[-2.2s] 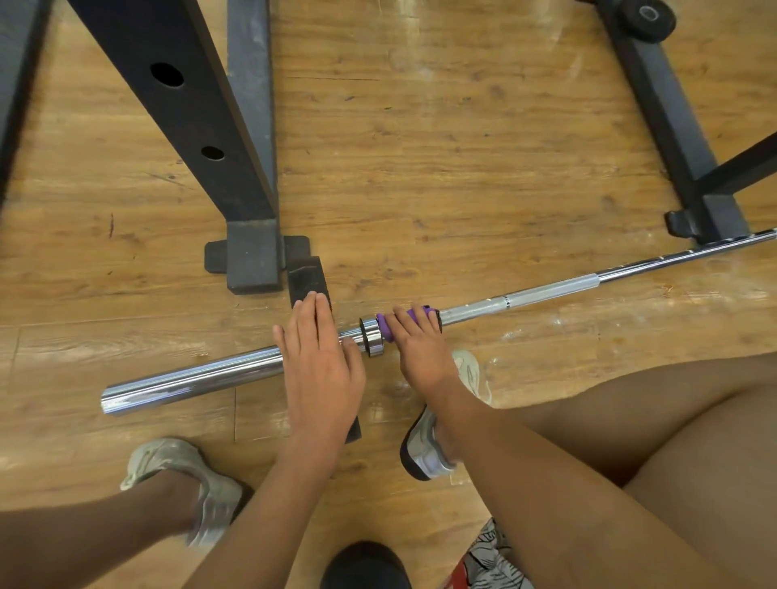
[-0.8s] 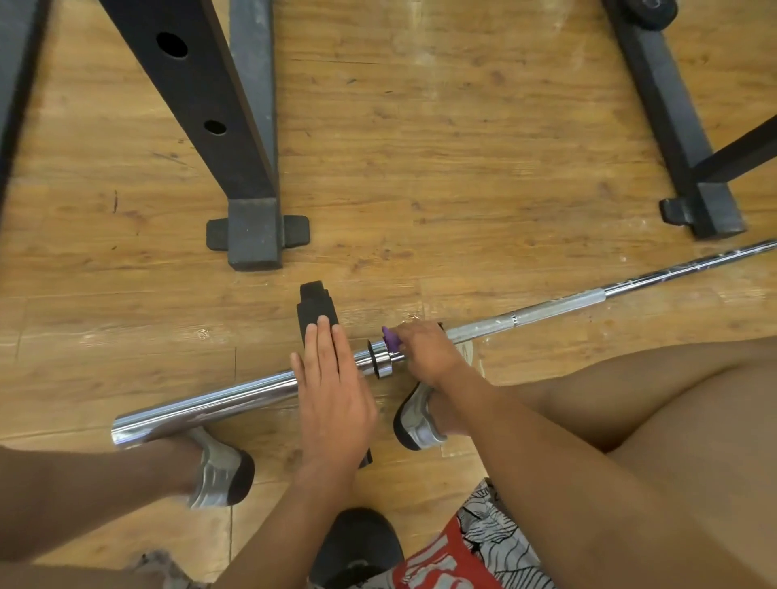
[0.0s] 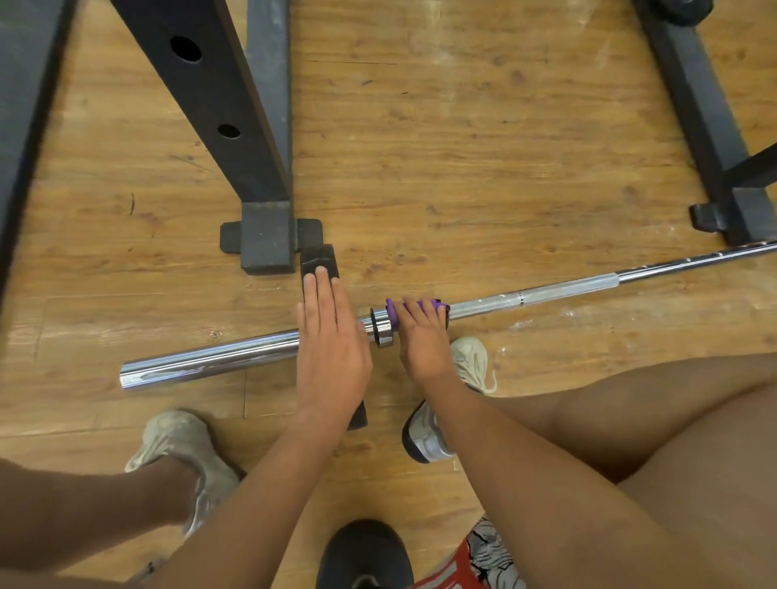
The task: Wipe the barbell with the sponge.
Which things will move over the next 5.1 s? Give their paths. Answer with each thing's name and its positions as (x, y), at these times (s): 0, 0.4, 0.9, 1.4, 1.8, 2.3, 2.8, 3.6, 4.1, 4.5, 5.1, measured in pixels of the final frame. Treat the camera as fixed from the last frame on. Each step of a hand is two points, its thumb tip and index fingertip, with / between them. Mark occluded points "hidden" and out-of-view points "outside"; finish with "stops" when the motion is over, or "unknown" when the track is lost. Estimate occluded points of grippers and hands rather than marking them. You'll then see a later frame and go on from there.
purple sponge: (415, 312) (412, 296) (412, 272) (407, 253) (399, 236) (412, 241) (416, 240) (447, 222) (434, 231) (444, 230) (431, 235)
chrome barbell with black plates: (550, 293) (548, 276) (540, 256) (531, 229) (527, 213) (521, 203) (522, 214) stops
left hand: (353, 323)/(329, 281) (334, 278)/(324, 233) (354, 331)/(335, 278) (335, 267)/(332, 213) (332, 213)/(328, 160) (360, 204)/(342, 154) (371, 260)/(375, 229) (385, 245)/(370, 218) (384, 245)/(372, 224) stops
right hand: (409, 341)/(397, 304) (411, 324)/(395, 286) (412, 292)/(396, 258) (411, 278)/(391, 243) (411, 250)/(384, 235) (429, 255)/(395, 242) (421, 260)/(404, 229) (435, 234)/(439, 215) (418, 244)/(418, 223) (430, 243)/(428, 222) (421, 250)/(417, 228)

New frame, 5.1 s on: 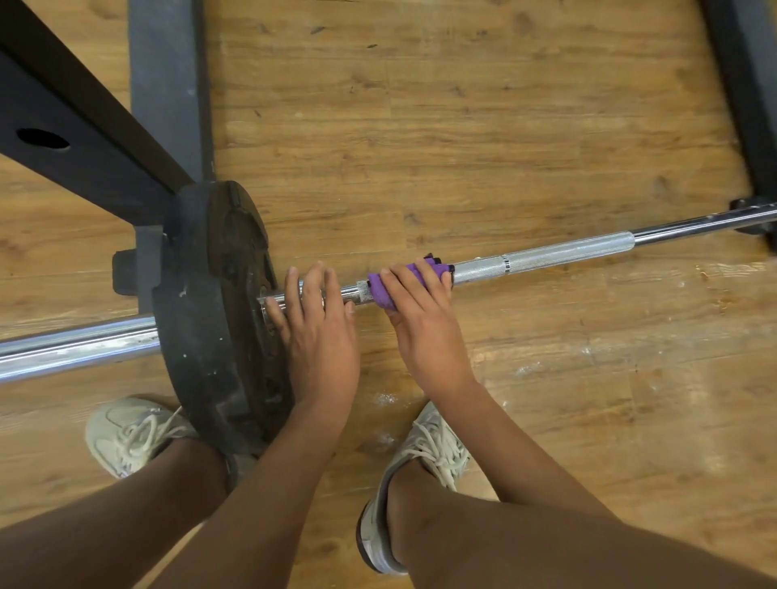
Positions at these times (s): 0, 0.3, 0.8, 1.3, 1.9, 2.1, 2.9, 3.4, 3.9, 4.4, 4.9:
purple sponge: (409, 282) (416, 288) (420, 304) (420, 336) (428, 355) (420, 369) (427, 369) (404, 347) (426, 306) (411, 288) (431, 267)
chrome barbell with black plates: (543, 256) (545, 265) (558, 284) (561, 314) (570, 338) (573, 345) (573, 353) (564, 327) (557, 294) (548, 273) (544, 260)
left hand: (342, 304)/(323, 270) (341, 318)/(324, 280) (344, 323)/(330, 284) (351, 368)/(334, 325) (358, 390)/(331, 344) (364, 402)/(332, 355) (354, 414)/(333, 359) (332, 377)/(330, 321) (338, 314)/(319, 278) (338, 313)/(313, 268) (336, 299)/(312, 254)
right hand: (395, 305)/(388, 270) (398, 309)/(395, 274) (406, 328)/(398, 292) (413, 361)/(401, 328) (416, 377)/(406, 344) (415, 389)/(401, 357) (427, 392)/(408, 355) (402, 367)/(389, 333) (419, 328)/(412, 291) (378, 310)/(391, 274) (410, 281)/(411, 257)

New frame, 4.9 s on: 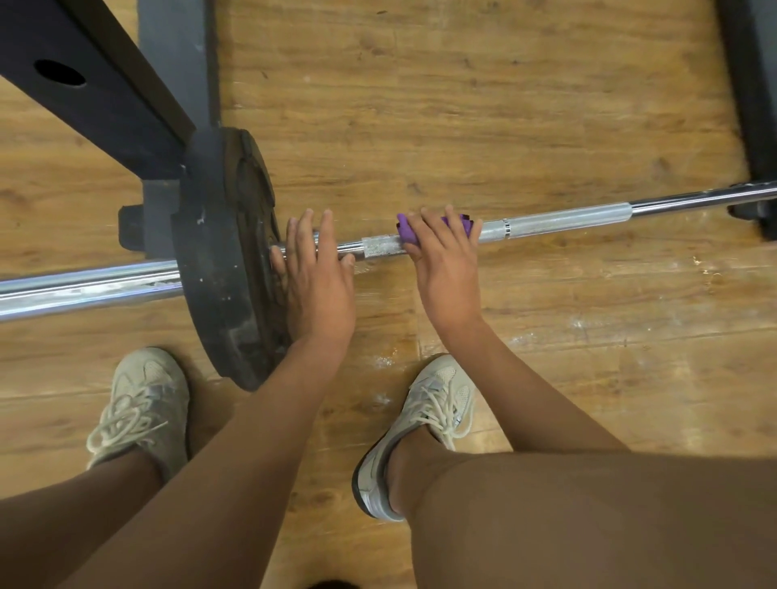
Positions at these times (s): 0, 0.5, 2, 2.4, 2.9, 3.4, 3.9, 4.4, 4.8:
purple sponge: (433, 228) (415, 239) (476, 281) (471, 283) (485, 283) (488, 290) (494, 308) (478, 324) (478, 299)
chrome barbell with black plates: (543, 222) (543, 222) (565, 273) (562, 272) (567, 272) (570, 281) (575, 298) (572, 308) (563, 288)
left hand: (340, 255)/(319, 209) (349, 252)/(323, 212) (383, 322)/(375, 285) (390, 309)/(374, 271) (423, 310)/(411, 267) (419, 328)/(412, 278) (407, 367)/(409, 305) (404, 371)/(404, 319) (397, 341)/(396, 291)
right hand: (413, 241)/(414, 218) (397, 256)/(396, 229) (457, 296)/(451, 277) (464, 298)/(450, 280) (476, 300)/(465, 277) (479, 311)/(474, 281) (483, 327)/(482, 296) (468, 343)/(465, 309) (465, 315)/(465, 284)

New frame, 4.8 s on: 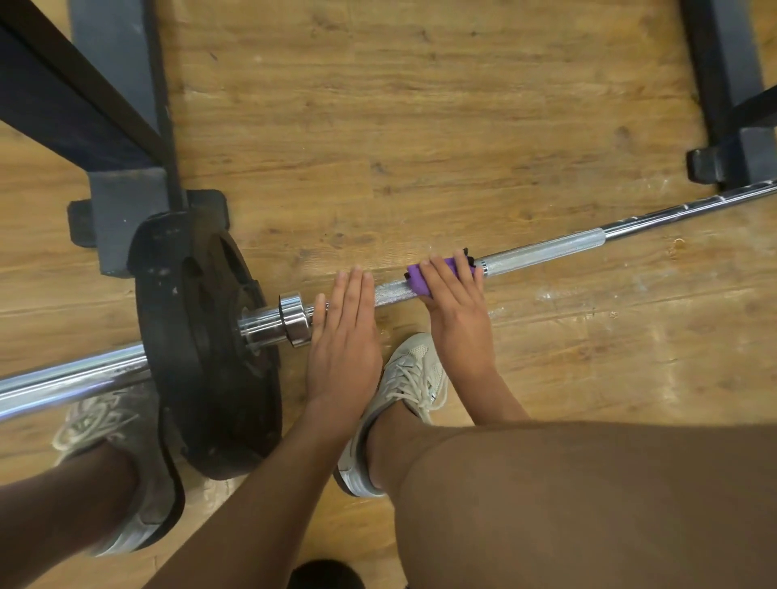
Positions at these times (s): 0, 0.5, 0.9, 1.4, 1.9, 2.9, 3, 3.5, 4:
purple sponge: (441, 274) (427, 245) (426, 222) (413, 206) (420, 201) (424, 208) (404, 212) (427, 205) (446, 200)
chrome barbell with black plates: (521, 257) (511, 226) (507, 208) (502, 188) (507, 184) (509, 188) (503, 190) (507, 190) (515, 194)
left hand: (362, 321)/(358, 271) (357, 270)/(346, 231) (354, 241)/(343, 205) (347, 222)/(340, 185) (346, 222)/(338, 185) (348, 223)/(342, 191) (361, 226)/(352, 187) (367, 224)/(365, 195) (368, 229)/(369, 202)
right hand: (428, 291)/(427, 260) (414, 265)/(410, 234) (412, 238)/(410, 211) (400, 225)/(391, 196) (406, 223)/(401, 193) (413, 232)/(414, 192) (403, 240)/(400, 195) (417, 226)/(415, 191) (432, 214)/(433, 186)

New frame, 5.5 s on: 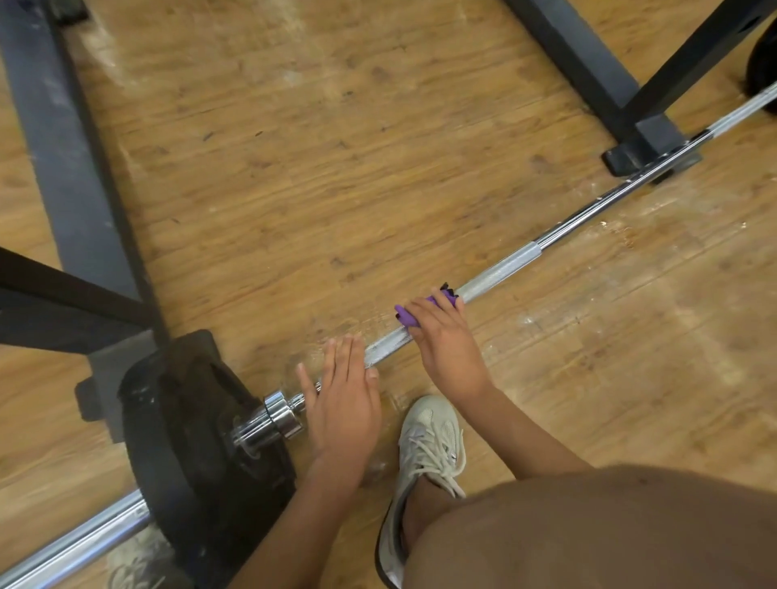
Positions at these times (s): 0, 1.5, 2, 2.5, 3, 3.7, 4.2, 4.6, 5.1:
purple sponge: (426, 307) (454, 352) (439, 346) (415, 314) (406, 301) (388, 289) (402, 275) (408, 275) (435, 263)
chrome barbell with black plates: (482, 283) (513, 324) (501, 316) (478, 286) (468, 274) (453, 258) (453, 255) (453, 256) (469, 250)
left hand: (365, 364)/(351, 330) (400, 439)/(387, 387) (392, 416)/(376, 372) (366, 365)/(352, 332) (351, 343)/(342, 318) (337, 313)/(328, 292) (338, 311)/(328, 292) (355, 310)/(346, 283) (364, 281)/(347, 269)
right hand: (413, 323)/(407, 307) (444, 370)/(435, 349) (427, 364)/(419, 347) (400, 328)/(394, 319) (394, 309)/(386, 311) (380, 312)/(369, 289) (392, 289)/(382, 276) (403, 288)/(392, 277) (431, 283)/(416, 262)

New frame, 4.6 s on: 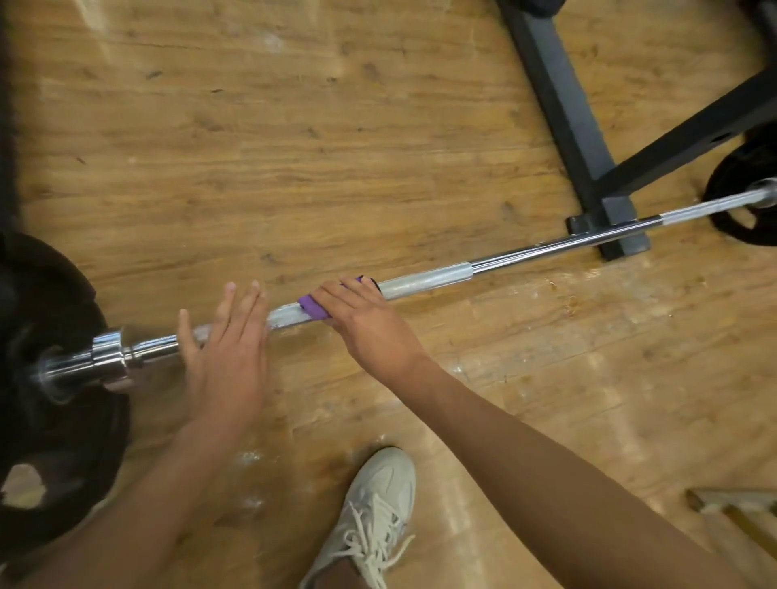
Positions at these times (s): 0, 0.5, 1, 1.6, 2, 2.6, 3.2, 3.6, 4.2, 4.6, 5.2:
purple sponge: (336, 299) (371, 291) (374, 290) (374, 289) (364, 294) (381, 285) (372, 299) (390, 298) (398, 282) (402, 289) (393, 306)
chrome barbell with black plates: (391, 289) (411, 286) (409, 284) (409, 284) (404, 286) (401, 286) (406, 289) (402, 299) (394, 290) (396, 291) (402, 310)
left hand: (262, 325)/(262, 291) (283, 293)/(270, 273) (284, 292)/(273, 266) (284, 289)/(274, 265) (284, 289)/(275, 274) (284, 289)/(275, 287) (285, 296)/(277, 294) (288, 305)/(280, 303) (283, 295)/(276, 298) (284, 295)/(276, 304) (291, 319)/(283, 315)
right hand: (326, 312)/(318, 296) (361, 313)/(350, 285) (358, 310)/(350, 284) (370, 304)/(361, 281) (352, 315)/(344, 287) (367, 300)/(362, 277) (365, 318)/(356, 290) (379, 314)/(369, 294) (390, 293)/(380, 277) (390, 307)/(384, 281) (379, 320)/(372, 302)

